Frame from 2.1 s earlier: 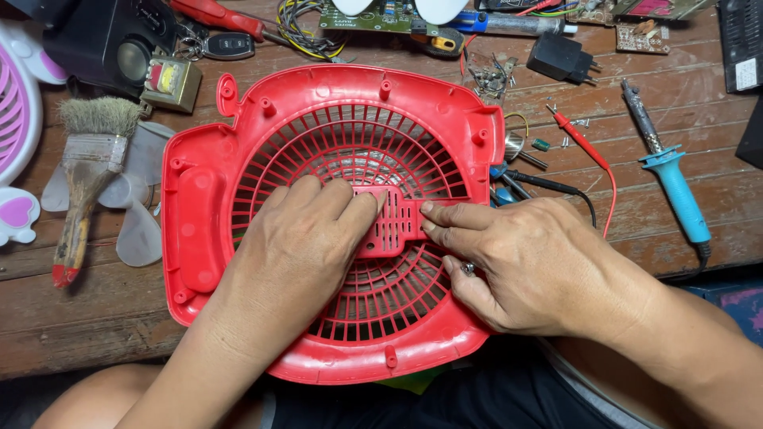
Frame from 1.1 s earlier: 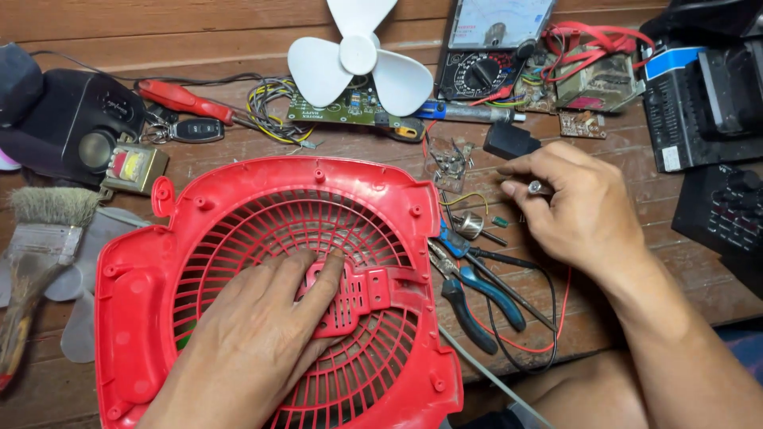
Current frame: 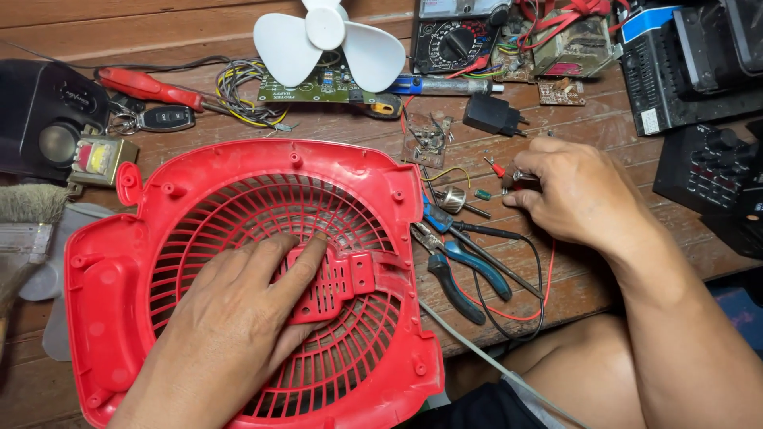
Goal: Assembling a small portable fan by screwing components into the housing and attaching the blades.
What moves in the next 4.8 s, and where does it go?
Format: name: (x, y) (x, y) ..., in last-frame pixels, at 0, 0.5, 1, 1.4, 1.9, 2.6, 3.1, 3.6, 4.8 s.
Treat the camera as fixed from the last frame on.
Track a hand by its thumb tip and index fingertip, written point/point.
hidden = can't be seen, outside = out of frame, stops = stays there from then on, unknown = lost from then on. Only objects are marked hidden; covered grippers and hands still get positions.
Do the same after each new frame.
red plastic fan housing: (262, 292) (272, 293) (273, 289) (275, 285) (282, 283) (283, 278) (284, 279) (285, 278) (271, 287)
slim metal screwdriver: (522, 178) (513, 173) (529, 170) (473, 230) (377, 280) (361, 261) (350, 256) (346, 253) hidden
left hand: (309, 330)/(319, 242) (309, 328)/(315, 241) (306, 327)/(312, 240) (309, 328)/(307, 243) (314, 319)/(302, 253) (322, 312)/(301, 256) (326, 318)/(303, 257) (324, 313)/(304, 260) (315, 330)/(318, 235)
right hand: (510, 197)/(521, 180) (507, 189)/(527, 179) (509, 185)/(518, 177) (453, 249)/(450, 242) (388, 278)/(366, 282) (384, 258)/(346, 236) (372, 251)/(326, 221) (362, 245)/(330, 229) (378, 271)/(371, 259)

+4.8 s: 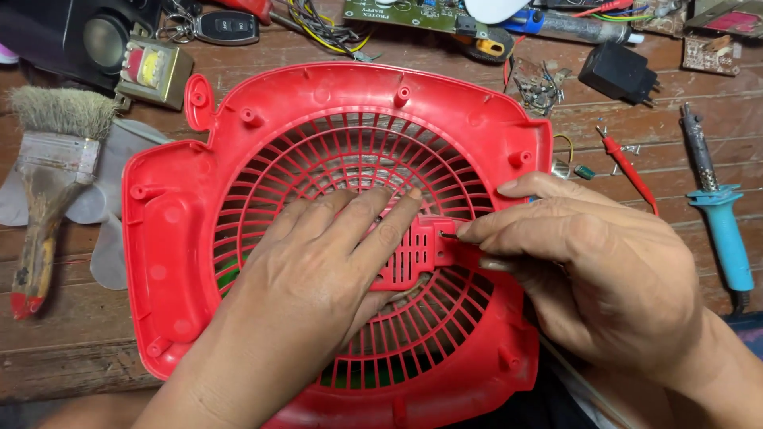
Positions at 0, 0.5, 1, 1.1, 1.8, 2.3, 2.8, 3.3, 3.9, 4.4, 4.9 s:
red plastic fan housing: (346, 248) (348, 248) (348, 249) (347, 247) (347, 245) (350, 243) (351, 239) stops
slim metal screwdriver: hidden hidden hidden (492, 269) (471, 253) (457, 243) (448, 240) (439, 229) (437, 230) (497, 208) (570, 180)
left hand: (383, 300)/(412, 197) (389, 301)/(414, 197) (385, 300)/(414, 199) (387, 299)/(415, 197) (395, 302)/(414, 198) (416, 293)/(415, 194) (416, 290)/(415, 196) stops
right hand: (500, 257)/(494, 241) (488, 266)/(475, 248) (507, 262)/(495, 249) (503, 263)/(487, 252) (495, 254)/(459, 256) (502, 224)/(508, 251) (471, 226)/(500, 254) (473, 228)/(488, 233) (477, 229)/(485, 239) (475, 230)/(484, 239) (456, 221)/(495, 236)

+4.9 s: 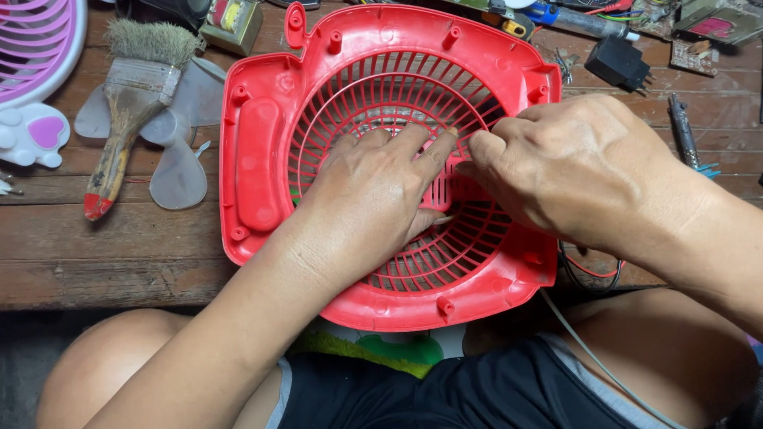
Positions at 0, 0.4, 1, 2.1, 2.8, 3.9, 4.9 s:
slim metal screwdriver: (582, 119) (638, 96) (742, 122) (634, 138) (625, 135) (642, 129) (472, 188)
left hand: (445, 222)/(449, 132) (440, 226)/(448, 130) (411, 172)/(409, 178) (402, 171)/(398, 183) (418, 173)/(401, 180) (423, 165)/(395, 182) (414, 175)/(407, 174)
right hand: (484, 158)/(518, 169) (631, 83)/(653, 90) (694, 115)/(713, 122) (611, 155)/(644, 150) (611, 143)/(636, 144) (604, 133)/(593, 121) (480, 184)/(480, 154)

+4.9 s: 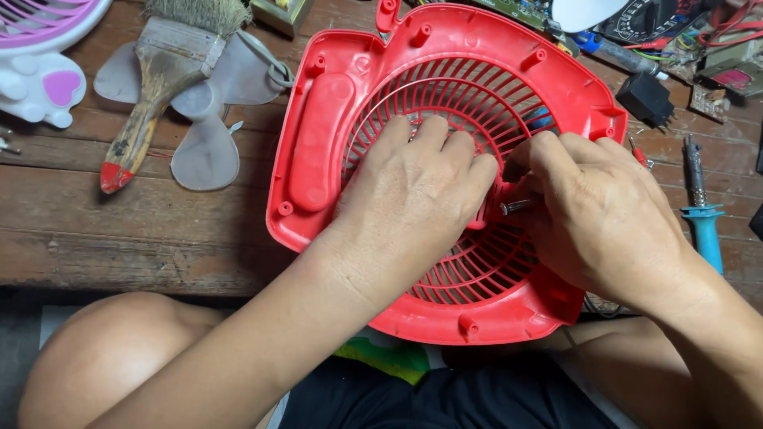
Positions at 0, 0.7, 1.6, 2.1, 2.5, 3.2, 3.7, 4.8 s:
slim metal screwdriver: (517, 206) (575, 185) (652, 227) (602, 221) (587, 217) (535, 197) (516, 204) (510, 207)
left hand: (462, 187)/(460, 185) (466, 189)/(460, 186) (443, 201)/(505, 146) (442, 198)/(506, 145) (438, 196)/(505, 144) (444, 199)/(494, 144) (446, 186)/(481, 151) (453, 188)/(489, 148)
right hand: (524, 203)/(533, 174) (549, 183)/(554, 159) (605, 218)/(599, 210) (575, 221)/(559, 205) (563, 214)/(546, 204) (530, 187)/(568, 189) (540, 201)/(563, 211) (549, 217)/(552, 226)

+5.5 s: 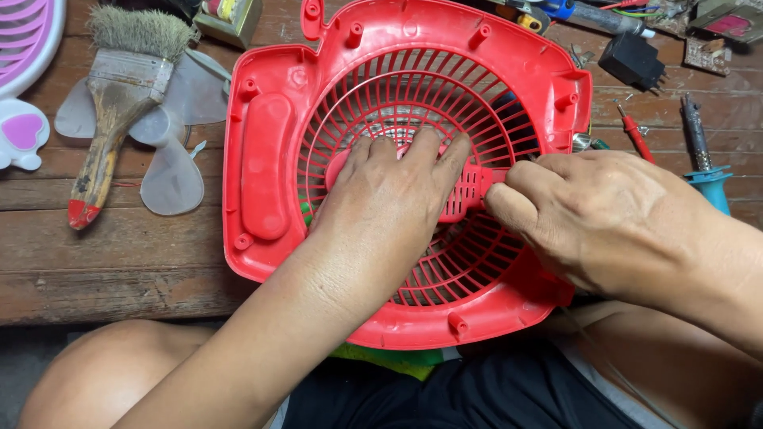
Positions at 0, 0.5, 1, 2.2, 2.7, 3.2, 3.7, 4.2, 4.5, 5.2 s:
slim metal screwdriver: hidden hidden (619, 150) (574, 181) (511, 181) (492, 180) (478, 180) (500, 178) (514, 177) (553, 173)
left hand: (418, 192)/(456, 140) (415, 186)/(455, 144) (410, 160)/(426, 191) (413, 164)/(426, 201) (428, 160)/(430, 193) (428, 164)/(432, 194) (428, 168)/(433, 189) (437, 170)/(433, 188) (433, 170)/(435, 188) (434, 164)/(425, 190)
right hand: (531, 211)/(530, 217) (535, 197)/(542, 210) (642, 143)/(653, 152) (577, 179)/(592, 172) (545, 169)/(559, 191) (524, 177)/(536, 192) (520, 176)/(542, 183) (530, 189)/(533, 199) (524, 181)/(529, 191) (573, 162)/(611, 172)

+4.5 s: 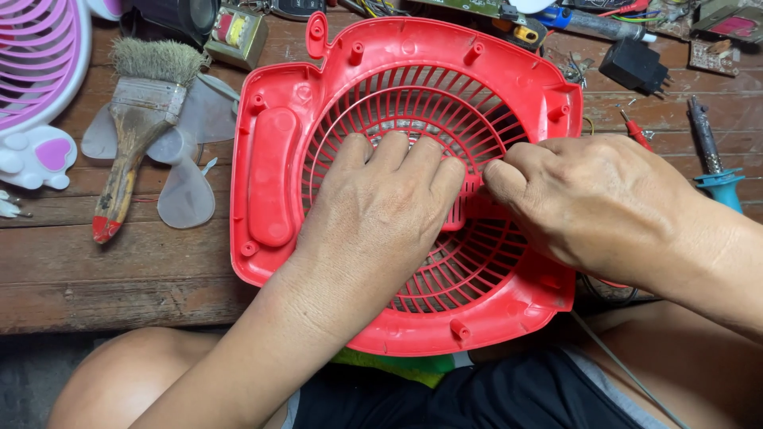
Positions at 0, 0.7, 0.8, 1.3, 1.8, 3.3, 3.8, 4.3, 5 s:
slim metal screwdriver: (512, 182) (550, 179) (626, 154) (636, 172) (635, 175) (342, 210) (360, 186) (375, 182) (359, 187)
small screw: hidden hidden hidden hidden (536, 170) (314, 213) (332, 191) (350, 187) (347, 188)
left hand: (429, 178)/(431, 196) (430, 173)/(422, 198) (458, 166)/(420, 198) (421, 175)/(432, 205) (415, 172)/(422, 205) (319, 129)/(265, 63) (308, 116)/(271, 69) (279, 115)/(274, 78) (307, 118)/(274, 80)
right hand: (523, 186)/(528, 196) (568, 168)/(608, 176) (637, 144)/(653, 155) (647, 166)/(645, 166) (643, 171)/(640, 170) (373, 209)/(363, 208) (384, 192)/(381, 183) (400, 178)/(397, 178) (386, 162)/(419, 191)

